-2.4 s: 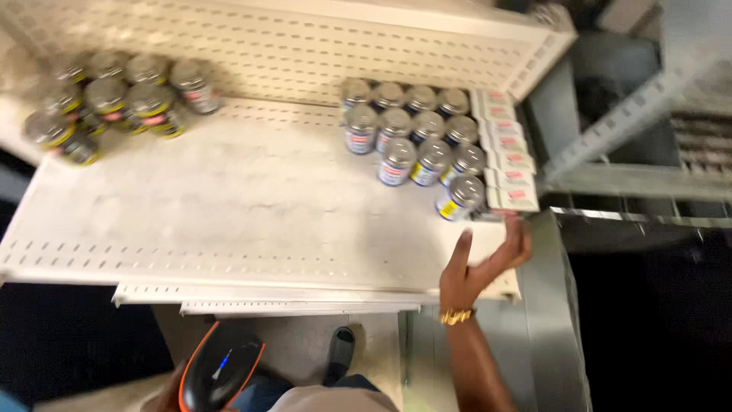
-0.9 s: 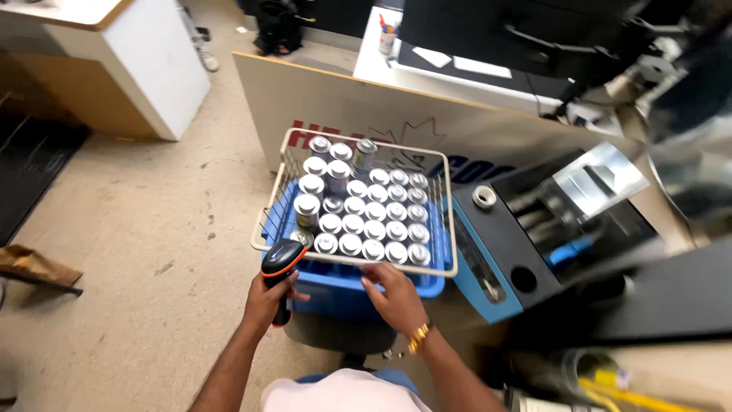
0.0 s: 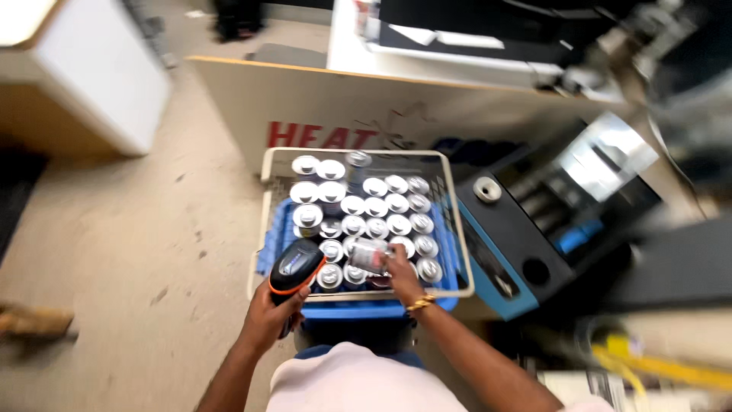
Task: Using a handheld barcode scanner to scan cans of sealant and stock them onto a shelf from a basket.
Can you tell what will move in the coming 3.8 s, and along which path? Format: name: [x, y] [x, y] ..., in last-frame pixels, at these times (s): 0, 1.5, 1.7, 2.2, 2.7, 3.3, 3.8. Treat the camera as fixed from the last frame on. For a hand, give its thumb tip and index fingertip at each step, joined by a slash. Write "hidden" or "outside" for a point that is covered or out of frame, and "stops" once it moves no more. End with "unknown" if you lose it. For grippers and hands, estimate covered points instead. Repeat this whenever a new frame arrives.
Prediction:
black and orange barcode scanner: [296, 269] outside outside outside outside [569, 380] [529, 332]
sealant can with white and red label: [368, 254] outside outside outside outside stops
left hand: [308, 290]/[303, 280] outside outside outside outside outside/[575, 388] [498, 322]/[484, 301]
right hand: [379, 251]/[383, 248] outside outside outside outside outside [513, 376]/[522, 343]

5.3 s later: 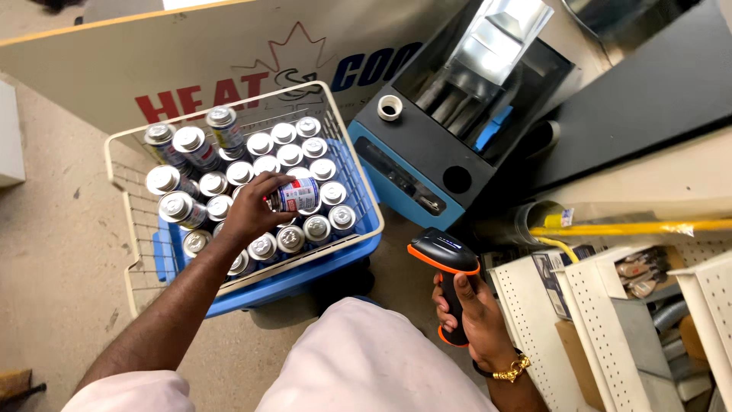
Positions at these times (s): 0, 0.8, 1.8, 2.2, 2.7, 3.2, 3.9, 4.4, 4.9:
black and orange barcode scanner: [444, 256] [550, 347] outside outside outside outside outside [465, 377] [289, 258]
sealant can with blue and white label: [295, 197] [449, 233] outside outside outside outside hidden hidden hidden
left hand: [294, 217]/[292, 180] [420, 243]/[441, 205] outside outside outside outside outside [488, 396]/[478, 376] [312, 260]/[307, 281]
right hand: [460, 271]/[435, 285] [561, 372]/[522, 370] outside outside outside outside outside outside [376, 289]/[364, 278]

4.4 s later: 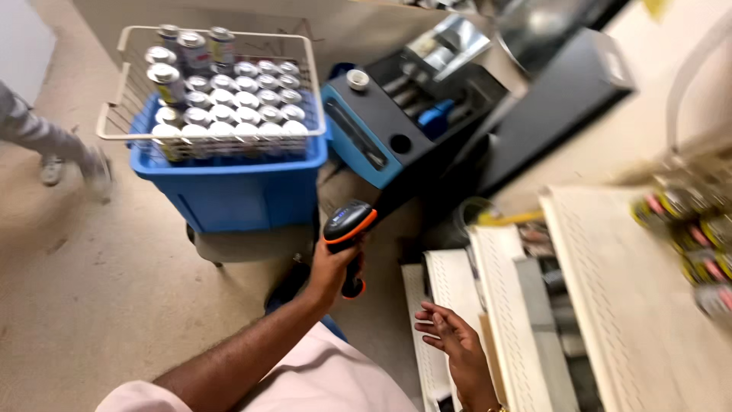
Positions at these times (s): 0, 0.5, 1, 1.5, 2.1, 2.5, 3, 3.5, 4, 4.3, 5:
black and orange barcode scanner: [349, 227] [237, 131] [198, 173] [191, 172] [265, 124] [409, 156] [519, 284] [605, 341] [683, 371] [682, 398] outside
sealant can with blue and white label: [167, 84] [167, 84] [167, 84] [173, 105] [362, 149] [463, 249] [598, 387] outside outside outside outside
left hand: [364, 243]/[361, 232] [255, 139]/[246, 152] [213, 185]/[214, 185] [209, 176]/[213, 180] [259, 131]/[264, 143] [402, 161]/[395, 173] [507, 291]/[519, 290] [597, 349]/[581, 341] [672, 373]/[666, 378] [669, 401]/[661, 396] outside
right hand: [437, 316]/[422, 306] [296, 150]/[292, 154] [191, 117]/[187, 100] [174, 123]/[169, 104] [360, 164]/[374, 164] [481, 263]/[470, 268] [584, 403]/outside outside outside outside outside

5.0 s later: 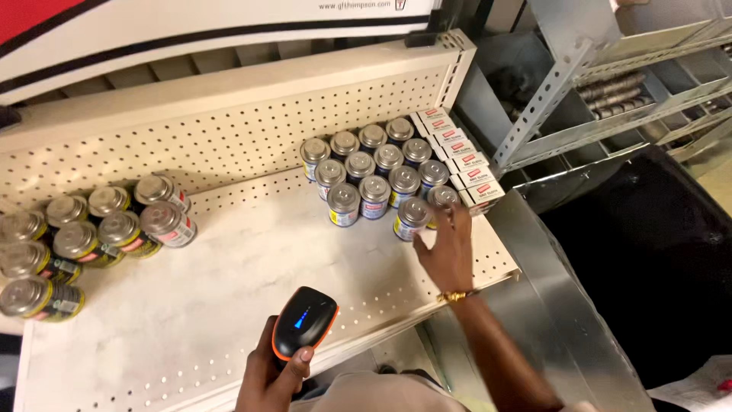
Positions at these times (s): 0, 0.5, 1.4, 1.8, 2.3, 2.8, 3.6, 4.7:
black and orange barcode scanner: [304, 324] [290, 391] outside outside hidden hidden outside outside
sealant can with blue and white label: outside outside outside outside outside outside outside [339, 343]
left hand: [310, 348]/[309, 331] [301, 411]/[301, 400] outside outside outside unknown
right hand: [414, 234]/[423, 201] [405, 237]/[422, 228] outside outside outside outside outside [353, 330]/[324, 356]

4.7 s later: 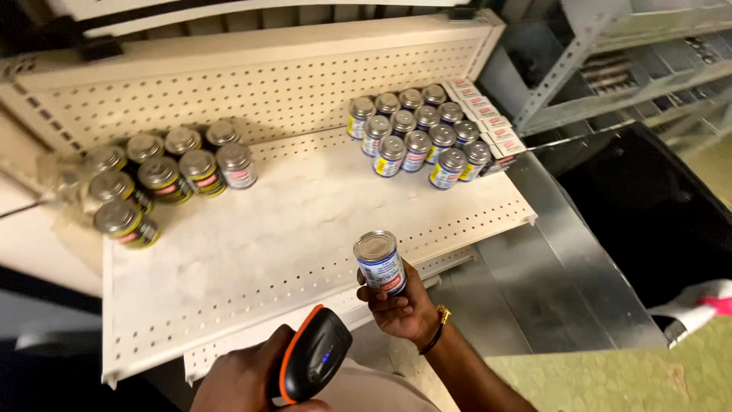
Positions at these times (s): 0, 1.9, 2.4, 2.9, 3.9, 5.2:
black and orange barcode scanner: [312, 355] hidden hidden outside outside outside
sealant can with blue and white label: [380, 263] [429, 177] stops
right hand: [386, 260]/[364, 278] [389, 209]/[423, 180] [399, 291]/[414, 279] [402, 382]/[409, 357] outside outside

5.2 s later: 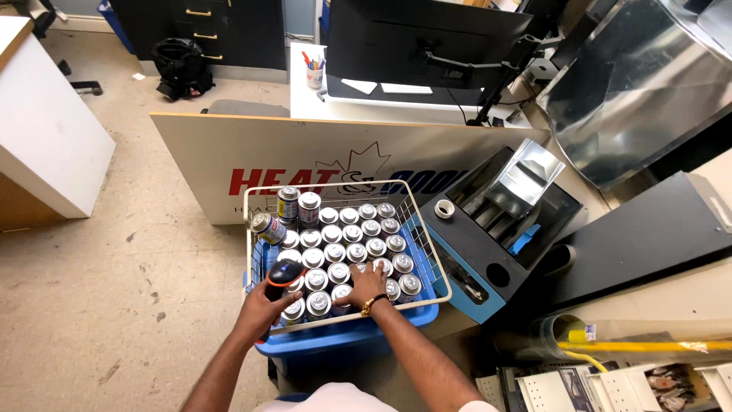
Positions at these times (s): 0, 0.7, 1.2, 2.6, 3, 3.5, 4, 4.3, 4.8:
black and orange barcode scanner: [285, 276] [272, 265] [275, 263] [396, 298] [514, 398] outside outside outside outside
sealant can with blue and white label: hidden [363, 279] [370, 261] [436, 284] [550, 403] outside outside outside outside
left hand: [300, 294]/[289, 292] [280, 274]/[279, 277] [281, 273]/[282, 274] [391, 322]/[389, 311] [507, 410]/[492, 402] outside outside outside outside
right hand: [331, 304]/[352, 264] [350, 284]/[351, 260] [385, 260]/[382, 263] [461, 279]/[447, 286] outside outside outside outside outside

